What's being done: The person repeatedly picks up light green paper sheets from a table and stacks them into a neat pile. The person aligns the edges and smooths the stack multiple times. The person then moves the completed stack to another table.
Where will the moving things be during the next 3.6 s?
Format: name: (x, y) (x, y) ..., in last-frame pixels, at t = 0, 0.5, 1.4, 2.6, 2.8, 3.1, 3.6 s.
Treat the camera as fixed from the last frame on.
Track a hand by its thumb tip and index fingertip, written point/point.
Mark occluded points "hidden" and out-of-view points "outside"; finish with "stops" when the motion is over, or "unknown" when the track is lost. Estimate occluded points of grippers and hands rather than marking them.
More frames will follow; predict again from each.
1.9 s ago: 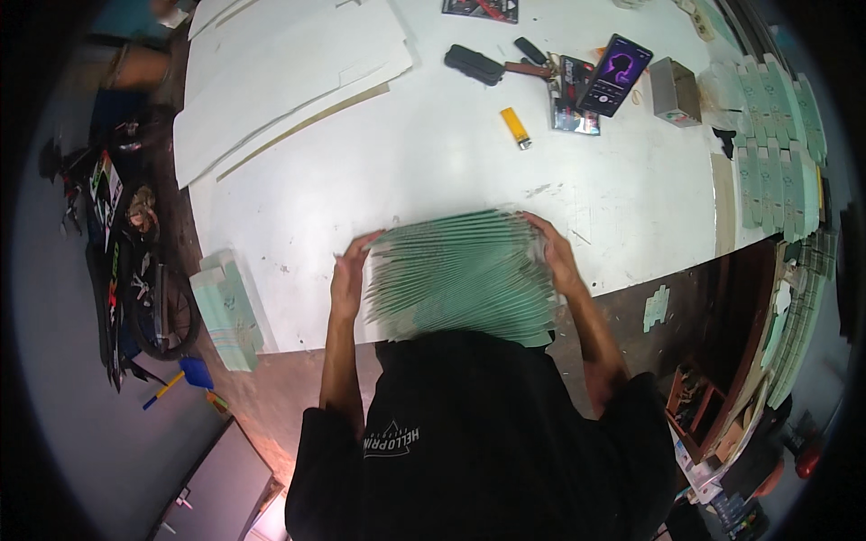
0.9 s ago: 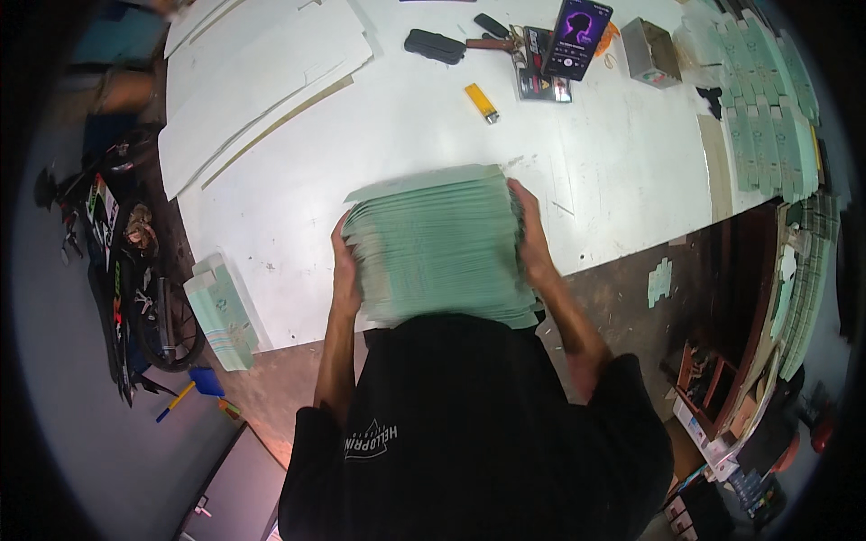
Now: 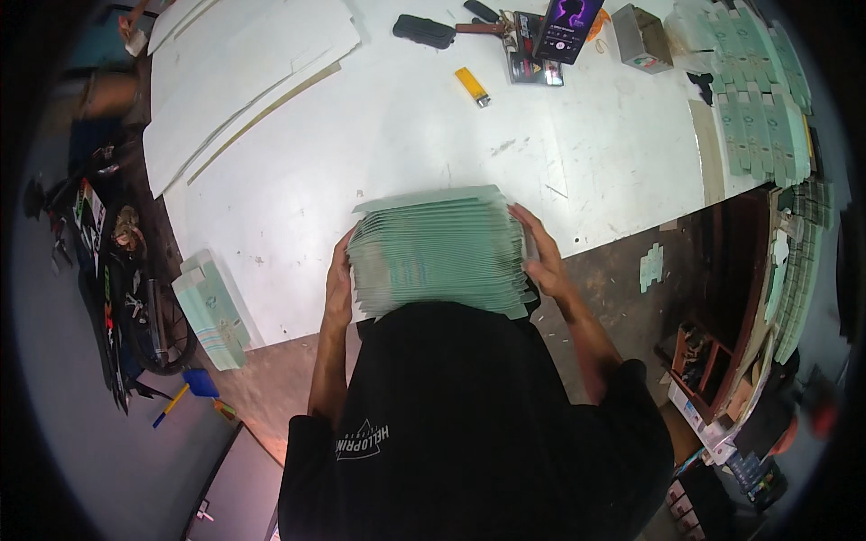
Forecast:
left hand: (346, 263)/(356, 225) (339, 235)/(352, 219) (335, 174)/(370, 189) (391, 310)/(356, 236) (394, 332)/(377, 241) (408, 318)/(383, 235) (419, 306)/(393, 244)
right hand: (521, 263)/(510, 205) (508, 220)/(512, 184) (494, 186)/(487, 174) (489, 302)/(495, 204) (497, 311)/(494, 207) (496, 302)/(490, 215) (475, 282)/(451, 229)

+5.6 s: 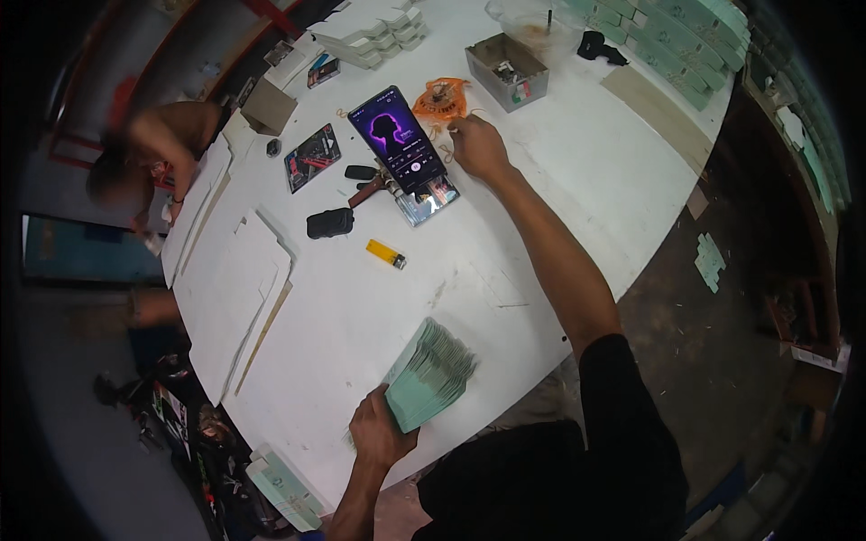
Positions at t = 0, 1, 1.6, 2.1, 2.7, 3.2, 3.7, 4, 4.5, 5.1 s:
stack of light green paper sheets: (424, 376) (424, 367) (377, 417) (383, 424) hidden hidden hidden hidden (397, 429) (401, 451)
thin rubber band: (453, 131) (491, 137) hidden hidden hidden (441, 381) (441, 370) (441, 363) (393, 461) (393, 455)
left hand: (411, 420)/(384, 387) (416, 406)/(387, 378) (381, 449)/(369, 409) (379, 463)/(384, 422) unknown
right hand: (454, 136)/(451, 128) (488, 133)/(494, 129) (479, 399)/(462, 398) (471, 433)/(452, 431) (459, 429)/(440, 410) (470, 363)/(449, 357) (495, 366)/(472, 361) (445, 356)/(426, 343) (413, 482)/(355, 433) (420, 483)/(374, 417)

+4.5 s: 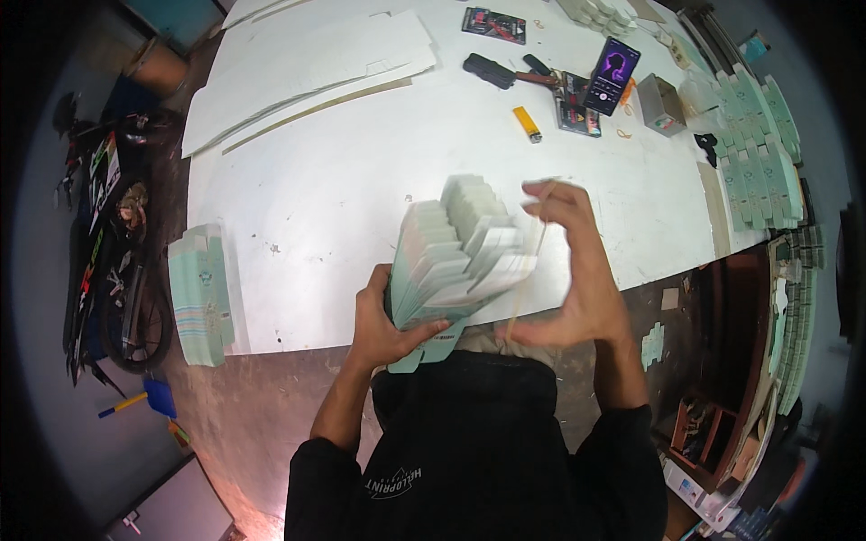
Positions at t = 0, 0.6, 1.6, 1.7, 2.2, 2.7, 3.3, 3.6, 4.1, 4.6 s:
stack of light green paper sheets: (451, 270) (458, 292) (393, 245) (398, 241) (412, 240) (464, 250) (458, 245) (464, 251) (482, 250) (462, 263)
thin rubber band: (528, 270) (482, 280) (441, 310) (446, 308) (438, 279) hidden hidden hidden hidden hidden
left hand: (447, 324)/(412, 273) (443, 344)/(413, 287) (373, 281)/(394, 240) (377, 267)/(399, 232) (390, 246)/(408, 224) (458, 291)/(470, 204) (330, 281)/(342, 218) (306, 278)/(316, 220) (347, 287)/(365, 222) (336, 287)/(349, 234)
right hand: (506, 318)/(523, 210) (495, 329)/(492, 225) (459, 351)/(472, 342) (461, 356)/(473, 346) (458, 362)/(467, 328) (570, 280)/(580, 247) (567, 273)/(544, 198) (556, 288)/(561, 215) (566, 307)/(564, 231) (549, 275)/(545, 218)

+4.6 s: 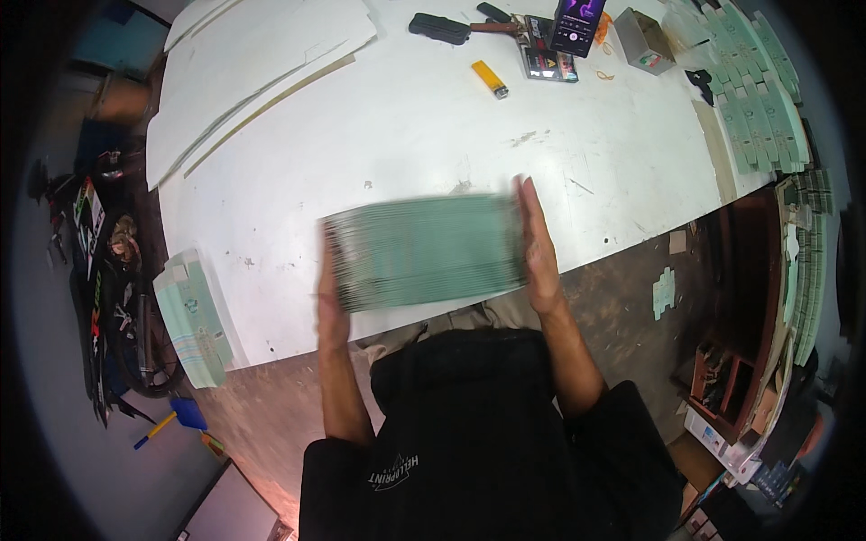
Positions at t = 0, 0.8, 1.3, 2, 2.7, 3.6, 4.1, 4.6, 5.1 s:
stack of light green paper sheets: (428, 250) (419, 251) (430, 244) (420, 243) (432, 242) (494, 245) (453, 258) (439, 275) (299, 279)
left hand: (303, 298)/(314, 234) (302, 310)/(296, 258) (264, 284)/(287, 223) (294, 297)/(307, 218) (455, 308)/(386, 192) (474, 289)/(433, 234) (462, 330)/(403, 279) (443, 325)/(406, 278) (393, 372)/(341, 327)
right hand: (525, 251)/(518, 182) (482, 332)/(518, 238) (591, 262)/(581, 195) (522, 246)/(511, 158) (636, 241)/(596, 185) (535, 273)/(505, 234) (521, 301)/(475, 258) (535, 259)/(495, 239) (588, 409)/(512, 238)

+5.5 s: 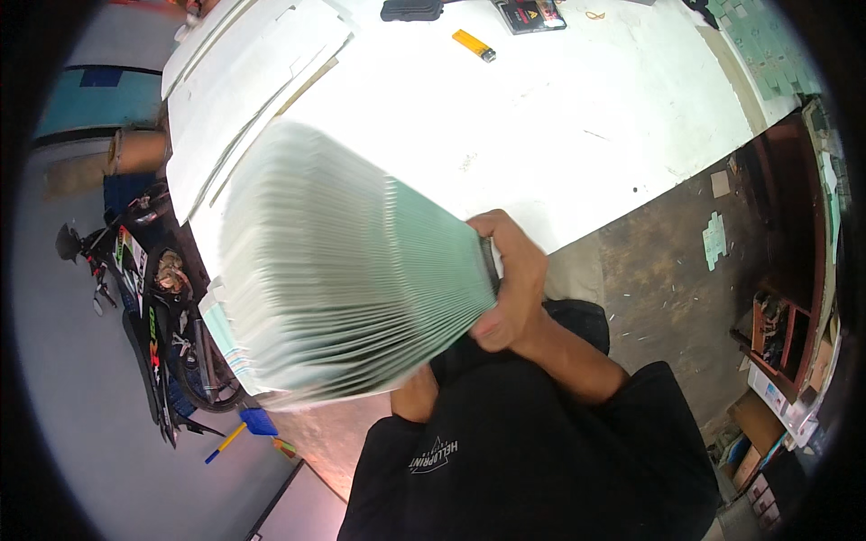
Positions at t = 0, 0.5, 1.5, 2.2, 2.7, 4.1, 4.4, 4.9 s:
stack of light green paper sheets: (363, 268) (465, 204) (561, 239) (462, 243) (353, 227) (264, 323) stops
large glossy white sheets: (250, 84) (250, 84) (250, 84) (250, 84) (250, 84) (313, 153) (332, 170) (332, 173)
yellowish tan board: (304, 89) (304, 89) (304, 89) (304, 89) (304, 89) (253, 240) (262, 260) (283, 265)
left hand: (440, 350)/(388, 310) (486, 282)/(429, 211) (507, 318)/(443, 235) (464, 274)/(401, 251) (374, 290)/(307, 286) (328, 285)/(290, 285) (335, 293)/(326, 283) (339, 277)/(342, 268)
right hand: (453, 336)/(465, 224) (471, 267)/(484, 170) (569, 291)/(541, 202) (611, 182)/(486, 148) (397, 224)/(368, 205) (374, 292)/(373, 242) (384, 339)/(379, 295) (440, 127)/(455, 114)

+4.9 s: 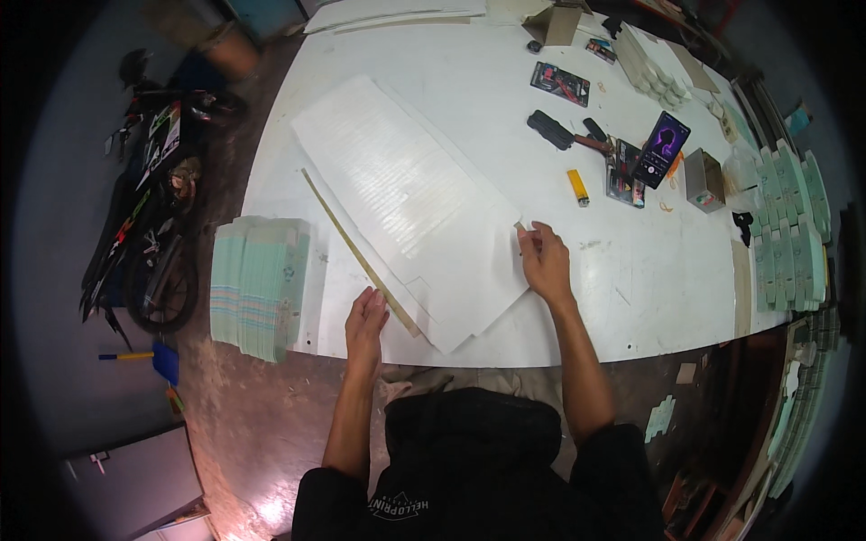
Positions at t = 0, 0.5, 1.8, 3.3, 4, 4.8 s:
large glossy white sheets: (413, 210) (423, 239) (461, 278) (639, 347) (688, 318) (692, 300)
yellowish tan board: (361, 257) (350, 260) (418, 193) (669, 275) (667, 257) (672, 377)
left hand: (376, 296)/(372, 290) (356, 309)/(348, 303) (418, 185)/(404, 200) (663, 277)/(641, 263) (587, 213)/(582, 205) (560, 213)/(557, 208)
right hand: (522, 233)/(532, 228) (505, 316)/(521, 313) (545, 365)/(541, 361) (620, 409)/(624, 390) (693, 375)/(695, 361) (694, 390)/(692, 381)

